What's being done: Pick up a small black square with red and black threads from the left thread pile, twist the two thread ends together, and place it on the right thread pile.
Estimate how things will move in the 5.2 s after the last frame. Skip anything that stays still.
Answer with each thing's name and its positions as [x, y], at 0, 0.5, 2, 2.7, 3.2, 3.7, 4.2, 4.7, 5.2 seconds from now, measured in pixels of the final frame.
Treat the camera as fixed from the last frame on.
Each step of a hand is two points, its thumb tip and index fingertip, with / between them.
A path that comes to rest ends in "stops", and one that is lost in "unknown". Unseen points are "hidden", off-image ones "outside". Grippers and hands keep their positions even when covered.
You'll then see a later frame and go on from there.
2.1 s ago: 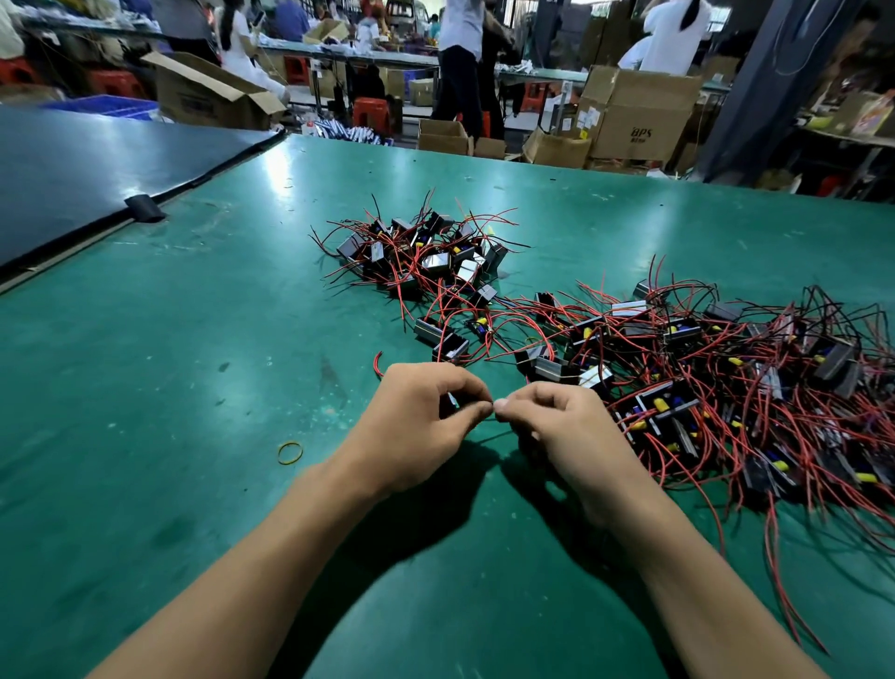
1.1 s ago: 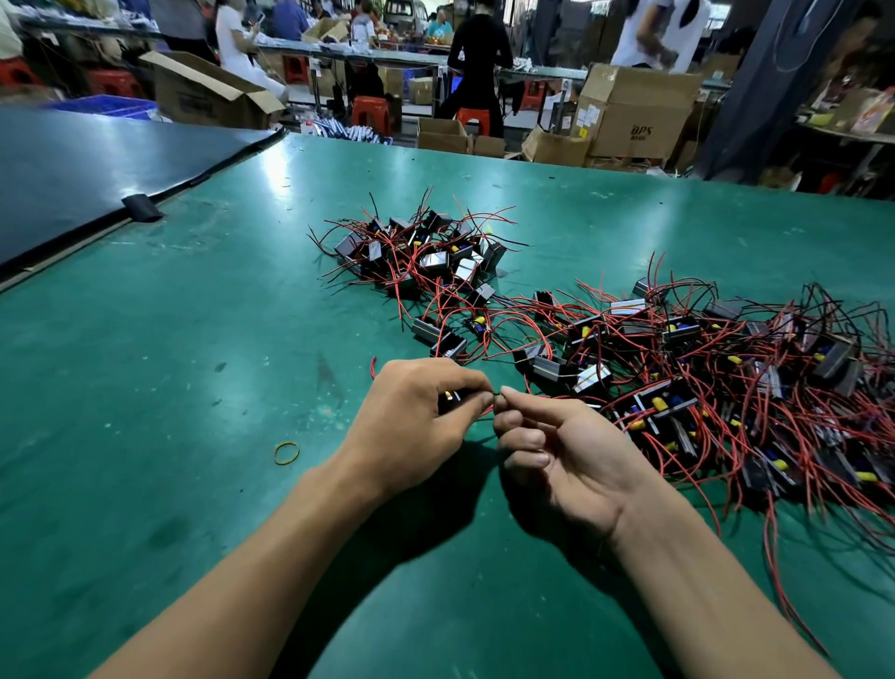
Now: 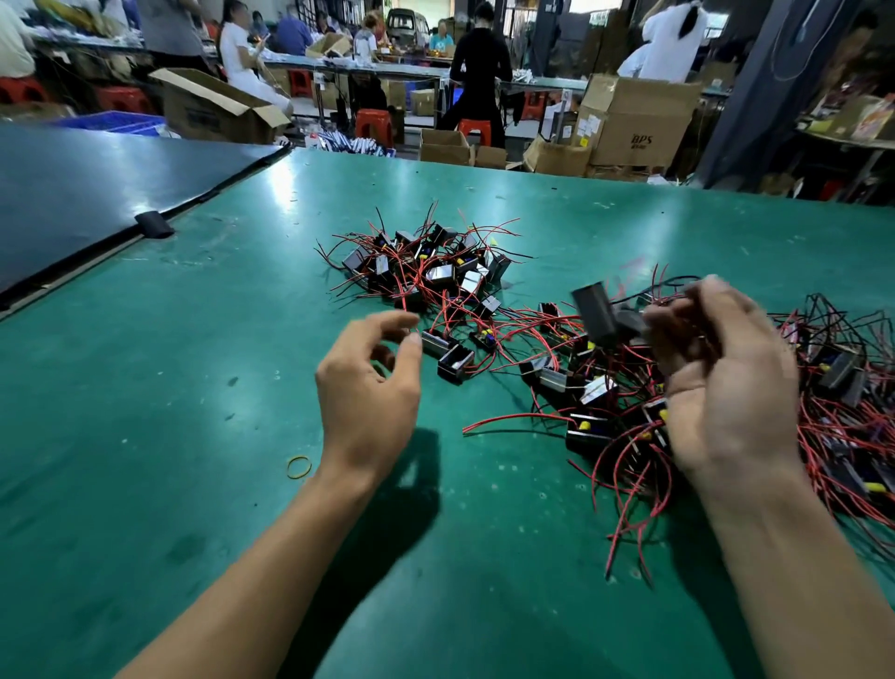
small black module with red and black wires: [597, 312] hidden [648, 361] stops
small black module with red and black wires: [436, 344] hidden [399, 456] [391, 443] hidden hidden hidden [420, 485] [428, 483]
small black module with red and black wires: hidden hidden [520, 398] [503, 398] [502, 448] [494, 452] [498, 456] [515, 450] [514, 450]
small black casing with wires and green circuit board: [456, 363] [465, 361] [441, 376] [441, 376] [441, 376] [441, 376] [441, 376] hidden hidden
left hand: [413, 339]/[418, 326] [461, 325]/[438, 337] [410, 430]/[411, 414] [388, 410]/[365, 373] [419, 391]/[412, 367] [416, 392]/[416, 355] [440, 363]/[436, 358] [484, 402]/[485, 393] [484, 397]/[485, 392]
right hand: [707, 289]/[699, 295] [581, 260]/[586, 235] [508, 360]/[520, 420] [497, 353]/[509, 383] [538, 419]/[519, 408] [506, 410]/[491, 433] [485, 408]/[476, 416] [505, 383]/[487, 377] [499, 386]/[492, 386]

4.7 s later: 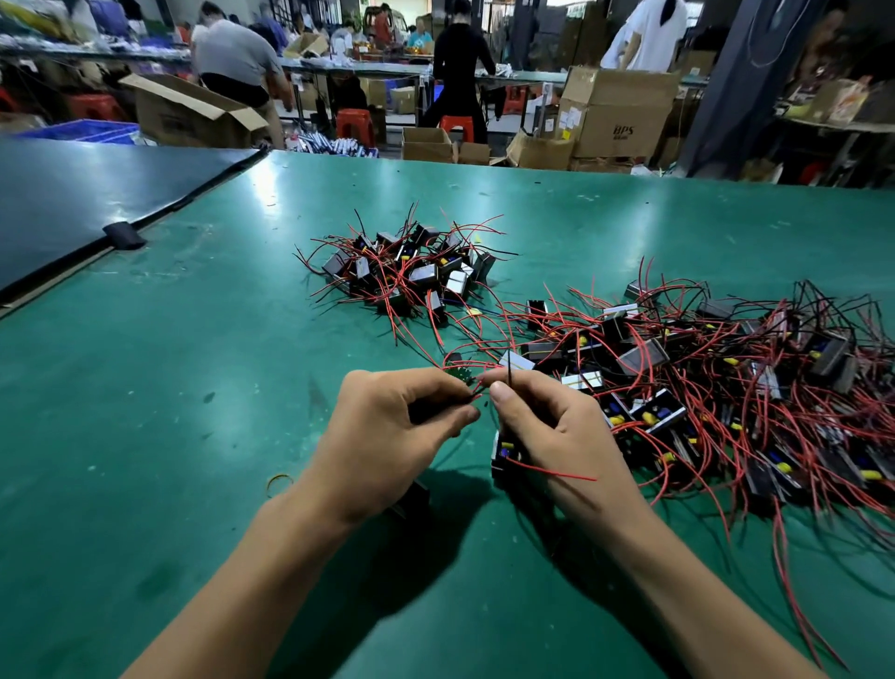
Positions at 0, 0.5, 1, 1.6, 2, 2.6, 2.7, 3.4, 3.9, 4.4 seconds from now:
small black module with red and black wires: [508, 458] [506, 459] [509, 455] [509, 465] [504, 465] [501, 462] [504, 461] [532, 523] stops
left hand: [473, 410]/[474, 400] [473, 404]/[473, 399] [474, 389]/[473, 390] [458, 376]/[469, 356] [455, 375]/[469, 358] [482, 380]/[485, 383] [484, 385]/[489, 387] [491, 405]/[496, 408] [479, 410]/[480, 412] [478, 406]/[479, 409]
right hand: [494, 389]/[475, 383] [488, 393]/[481, 393] [507, 380]/[492, 389] [502, 396]/[499, 400] [495, 399]/[492, 403] [496, 388]/[488, 372] [505, 391]/[493, 355] [500, 396]/[501, 424] [498, 403]/[494, 403] [501, 409]/[497, 403]

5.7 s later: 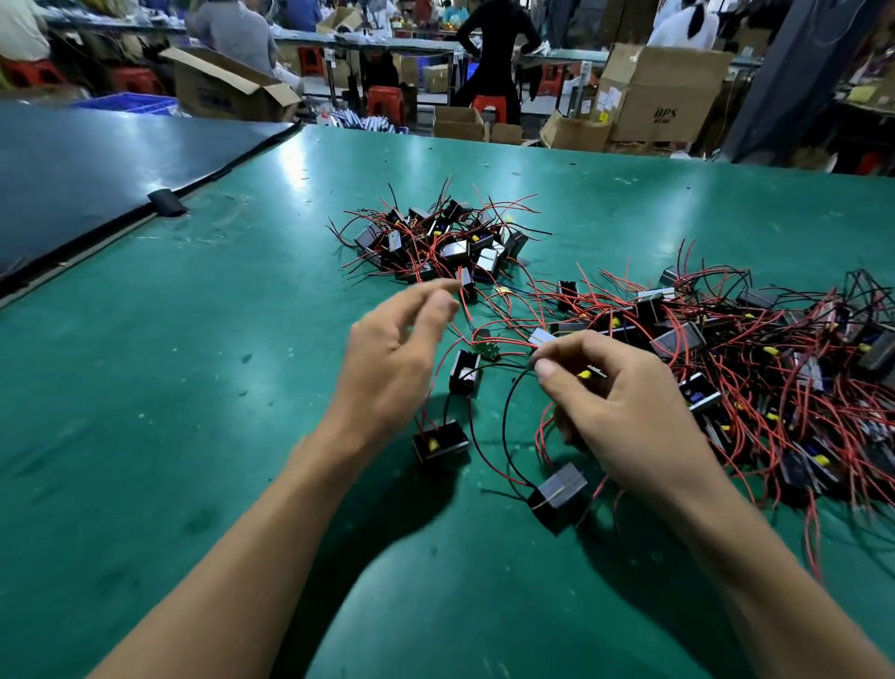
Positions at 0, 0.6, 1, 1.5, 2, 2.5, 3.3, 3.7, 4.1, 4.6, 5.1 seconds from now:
small black module with red and black wires: [441, 447] [438, 441] [438, 441] [424, 414] [454, 445] stops
small black module with red and black wires: [561, 498] [551, 494] [546, 492] [539, 489] [547, 490] [552, 491] [548, 478] stops
left hand: [444, 305]/[457, 288] [421, 339]/[402, 324] [421, 365]/[387, 342] [445, 330]/[449, 343] [481, 363]/[497, 355] [479, 357]/[499, 347] [508, 358]/[507, 350] [508, 366]/[508, 360] [507, 370]/[504, 370] [510, 370]/[509, 350] [500, 360]/[505, 339]
right hand: [532, 376]/[527, 376] [480, 412]/[481, 413] [482, 413]/[480, 412] [499, 384]/[495, 387] [508, 371]/[501, 362] [504, 377]/[506, 363] [518, 358]/[512, 348] [522, 355]/[511, 351] [508, 368]/[511, 379] [514, 375]/[518, 387] [521, 367]/[524, 372]

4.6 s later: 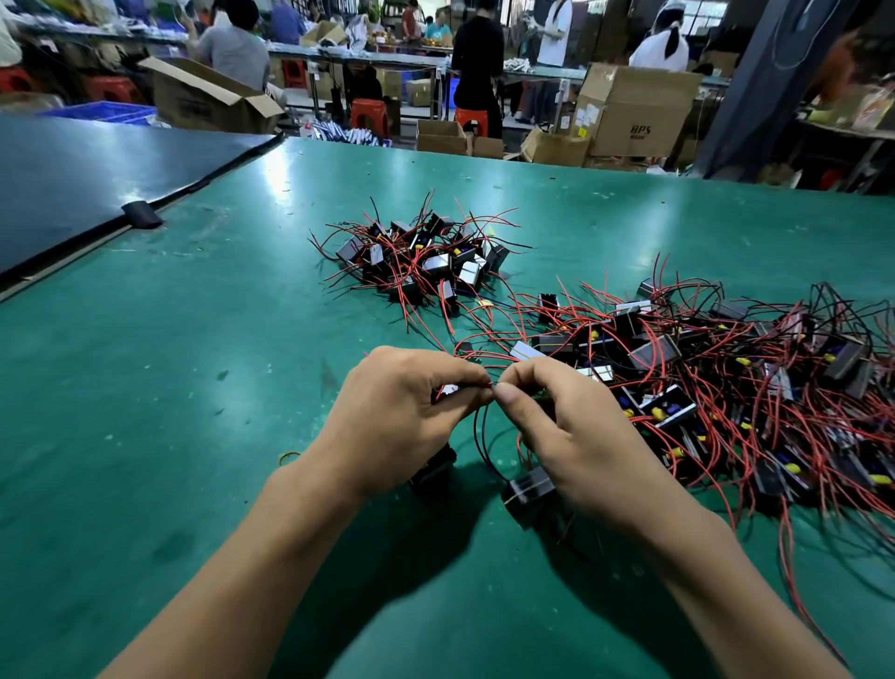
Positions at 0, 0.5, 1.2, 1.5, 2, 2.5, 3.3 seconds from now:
small black module with red and black wires: [434, 469] [433, 466] [435, 491] [422, 487] [427, 487] [428, 489] [444, 486]
left hand: [490, 386]/[489, 366] [481, 376]/[485, 355] [493, 384]/[500, 377] [495, 386]/[497, 382] [494, 396]/[494, 392] stops
right hand: [495, 391]/[498, 403] [502, 382]/[504, 387] [510, 375]/[507, 368] [507, 379]/[507, 380] [512, 388]/[505, 383] [505, 386]/[504, 401] [529, 357]/[518, 395]

